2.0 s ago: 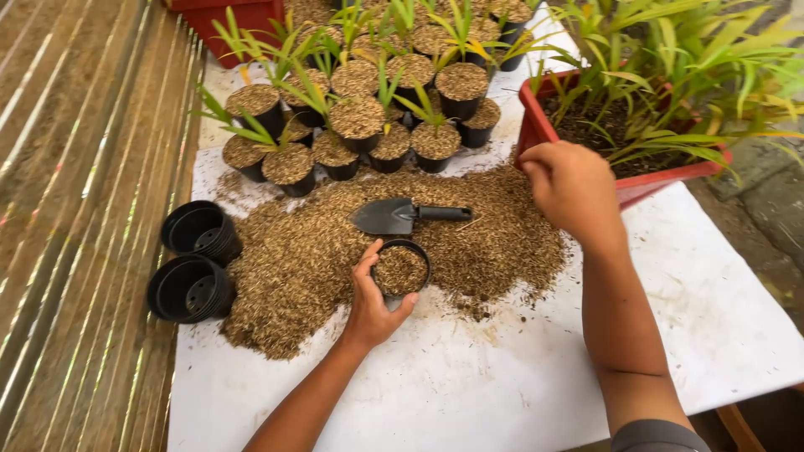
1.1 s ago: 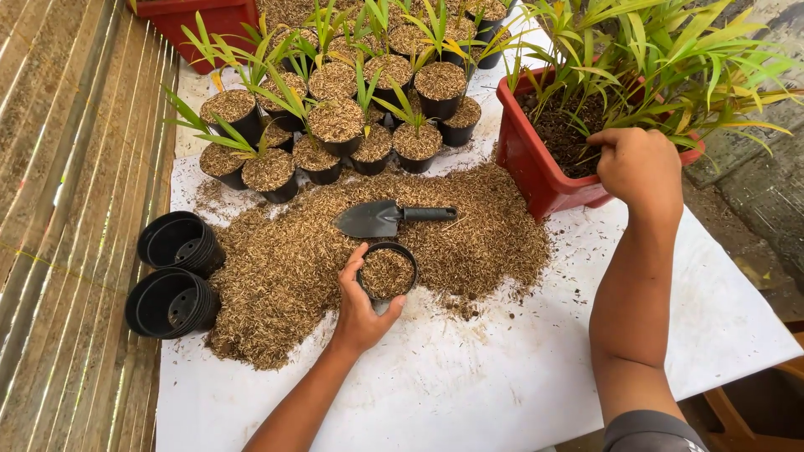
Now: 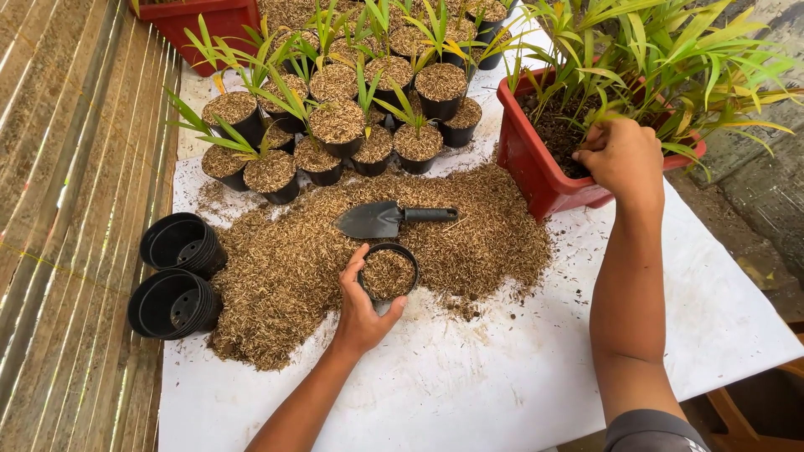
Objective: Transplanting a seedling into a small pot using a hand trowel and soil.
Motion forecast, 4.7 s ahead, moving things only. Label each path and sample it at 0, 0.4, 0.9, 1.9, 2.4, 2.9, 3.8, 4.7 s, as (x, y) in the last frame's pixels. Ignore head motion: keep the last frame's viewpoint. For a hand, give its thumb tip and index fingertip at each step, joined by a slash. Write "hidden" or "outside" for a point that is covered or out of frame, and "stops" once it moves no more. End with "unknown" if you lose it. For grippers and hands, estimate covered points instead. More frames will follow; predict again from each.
green seedling with narrow leaves: hidden hidden hidden hidden hidden hidden (594, 103) (581, 127)
right hand: (581, 160)/(589, 153) (638, 163)/(606, 157) (596, 161)/(602, 155) (591, 157)/(567, 147) (577, 153)/(594, 118) (571, 154)/(569, 162) (588, 119)/(582, 141) (564, 144)/(576, 158)

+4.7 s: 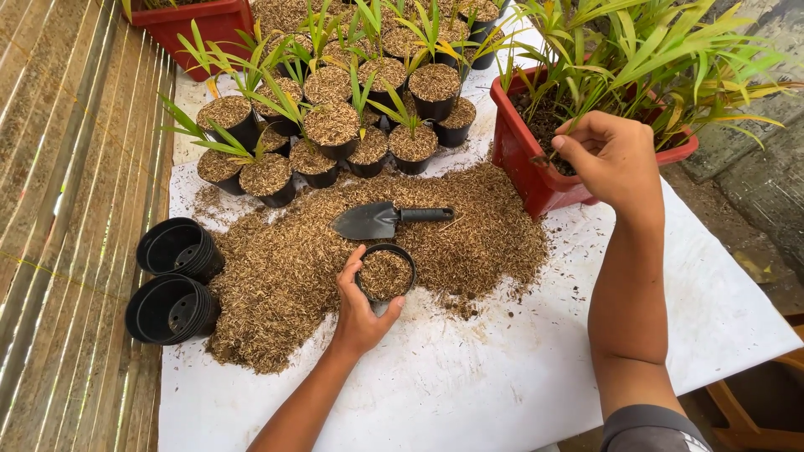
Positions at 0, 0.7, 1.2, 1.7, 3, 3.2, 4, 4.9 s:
green seedling with narrow leaves: (573, 123) (495, 162) (434, 175) (380, 223) (378, 239) (380, 239) (379, 238) (403, 237)
left hand: (402, 298)/(364, 263) (403, 299)/(367, 263) (375, 275)/(364, 256) (365, 270)/(368, 262) (381, 260)/(371, 264) (380, 259)/(370, 264) (381, 259)/(372, 262) (378, 266)/(377, 261)
right hand: (557, 141)/(568, 154) (498, 209)/(496, 207) (414, 226)/(418, 228) (386, 260)/(387, 259) (411, 265)/(400, 265) (414, 274)/(402, 273) (409, 279)/(399, 282) (408, 271)/(402, 268)

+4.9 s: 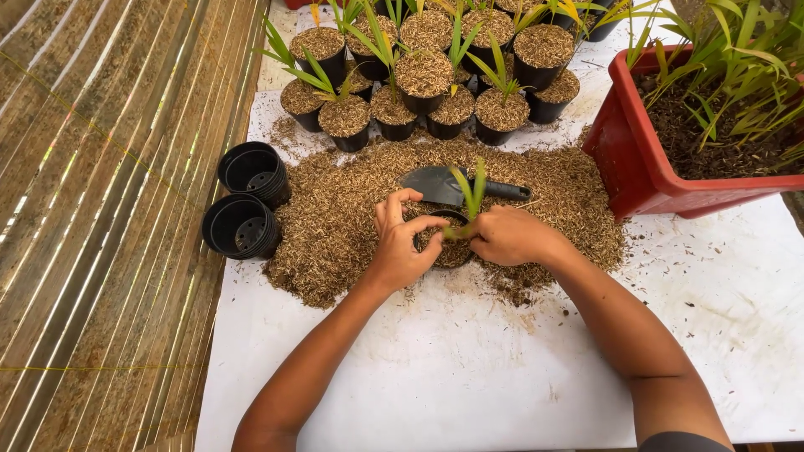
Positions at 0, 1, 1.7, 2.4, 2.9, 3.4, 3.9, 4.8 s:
black hand trowel: (462, 186) (462, 186) (498, 169) (491, 190) (482, 190) (517, 200) (520, 140) (494, 192)
green seedling with narrow leaves: (472, 211) (441, 208) (435, 205) (445, 202) (445, 201) (446, 199) (451, 191) (455, 194)
left hand: (439, 235)/(440, 230) (441, 237)/(436, 229) (441, 231)/(442, 226) (441, 233)/(441, 225) (437, 233)/(439, 226) (436, 233)/(440, 226) (450, 255)/(437, 206) (452, 277)/(440, 224)
right hand: (471, 248)/(463, 243) (447, 243)/(440, 241) (518, 186)/(515, 169) (502, 200)/(502, 192) (500, 191)/(496, 187) (539, 201)/(530, 192) (503, 190)/(498, 171) (459, 219)/(461, 194)

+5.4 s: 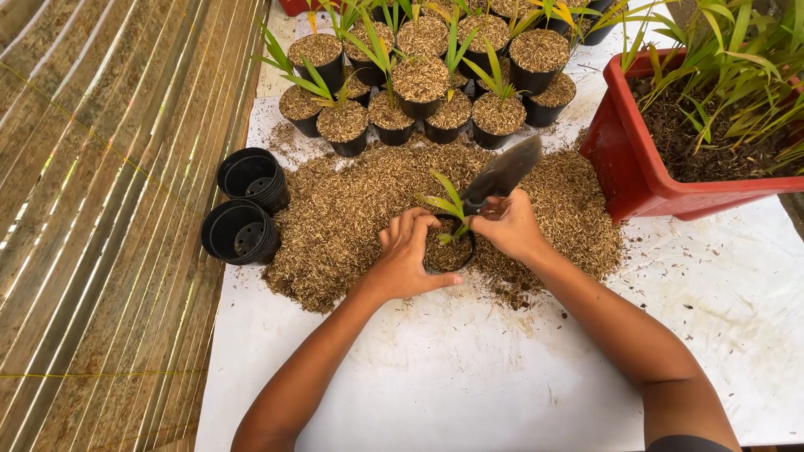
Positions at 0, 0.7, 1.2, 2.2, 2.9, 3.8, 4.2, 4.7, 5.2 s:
black hand trowel: (490, 186) (492, 192) (487, 197) (519, 138) (494, 172) (517, 207) (526, 207) (528, 180) (485, 189)
green seedling with narrow leaves: (457, 212) (468, 193) (453, 196) (454, 203) (452, 203) (456, 202) (449, 202) stops
left hand: (462, 282)/(438, 229) (448, 279)/(445, 227) (446, 280)/(440, 230) (431, 233)/(430, 229) (424, 236)/(426, 232) (424, 234)/(427, 232) (431, 233)/(430, 231) (423, 237)/(426, 232) (423, 237)/(427, 233)
right hand: (461, 223)/(463, 195) (464, 223)/(466, 202) (455, 226)/(459, 200) (515, 172)/(509, 157) (502, 177)/(501, 167) (539, 210)/(533, 202) (553, 215)/(540, 204) (495, 204)/(493, 183) (454, 219)/(449, 202)

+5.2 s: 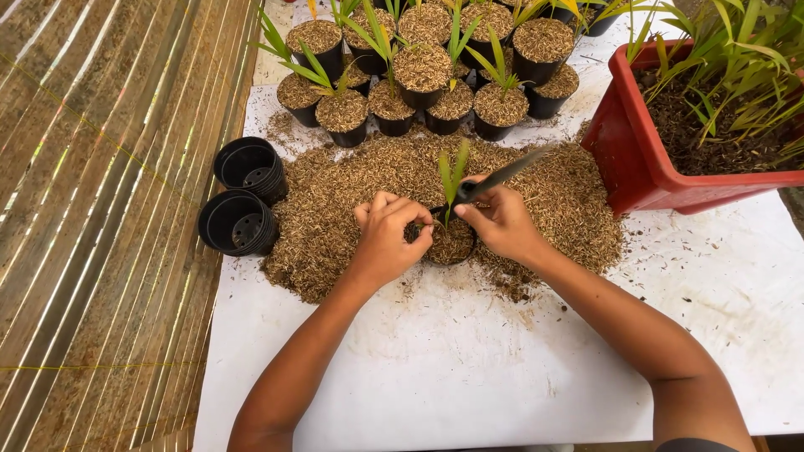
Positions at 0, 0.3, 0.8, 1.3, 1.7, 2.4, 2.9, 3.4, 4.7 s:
black hand trowel: (489, 182) (478, 190) (517, 204) (535, 182) (540, 164) (487, 166) (487, 171) (499, 186) (502, 196)
green seedling with narrow leaves: (450, 195) (453, 196) (452, 196) (460, 197) (463, 195) (462, 196) (464, 195) (463, 193) (476, 216)
left hand: (426, 231)/(430, 226) (426, 232)/(429, 226) (427, 232)/(427, 227) (432, 237)/(430, 224) (456, 267)/(419, 215) (462, 269)/(424, 219) (460, 268)/(425, 220) (462, 268)/(419, 220) (438, 264)/(417, 224)
right hand: (457, 213)/(452, 195) (461, 217)/(454, 198) (479, 230)/(477, 211) (496, 206)/(496, 188) (553, 186)/(554, 173) (505, 181)/(506, 169) (498, 178)/(501, 171) (521, 189)/(517, 186) (529, 212)/(521, 197)

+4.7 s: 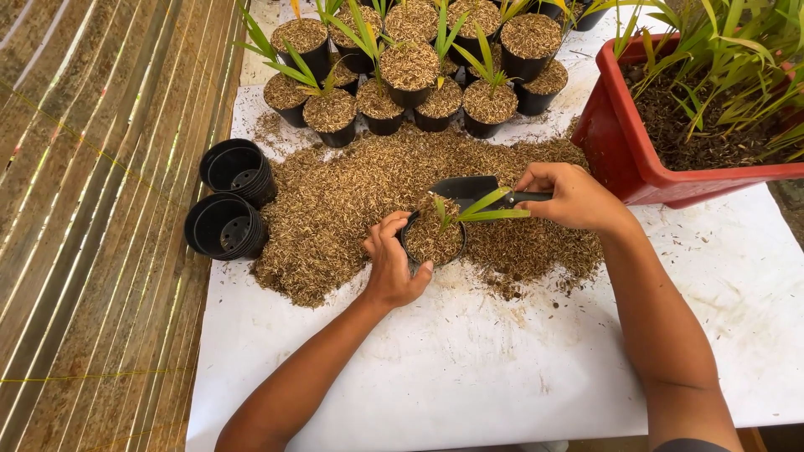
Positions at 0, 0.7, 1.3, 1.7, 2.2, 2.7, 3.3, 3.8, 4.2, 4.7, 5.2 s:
black hand trowel: (494, 195) (496, 155) (482, 182) (484, 186) (497, 149) (469, 169) (466, 173) (491, 167) (484, 178) (473, 187) (494, 179)
green seedling with narrow leaves: (467, 215) (468, 219) (462, 236) (462, 235) (469, 223) (469, 232) (470, 230) (472, 218) (470, 218) (474, 232) (470, 229)
left hand: (431, 263)/(408, 224) (450, 269)/(405, 225) (436, 265)/(406, 224) (437, 270)/(406, 225) (446, 269)/(408, 224) (445, 267)/(408, 223) (445, 268)/(411, 226) (451, 269)/(415, 224) (456, 267)/(423, 220) (443, 244)/(432, 234) (438, 236)/(429, 236)
right hand: (521, 210)/(512, 195) (513, 167)/(512, 159) (508, 182)/(503, 181) (512, 193)/(505, 179) (461, 195)/(460, 172) (432, 207)/(427, 180) (439, 207)/(433, 184) (457, 209)/(458, 188) (454, 211)/(451, 197) (441, 222)/(435, 199) (456, 205)/(453, 186)

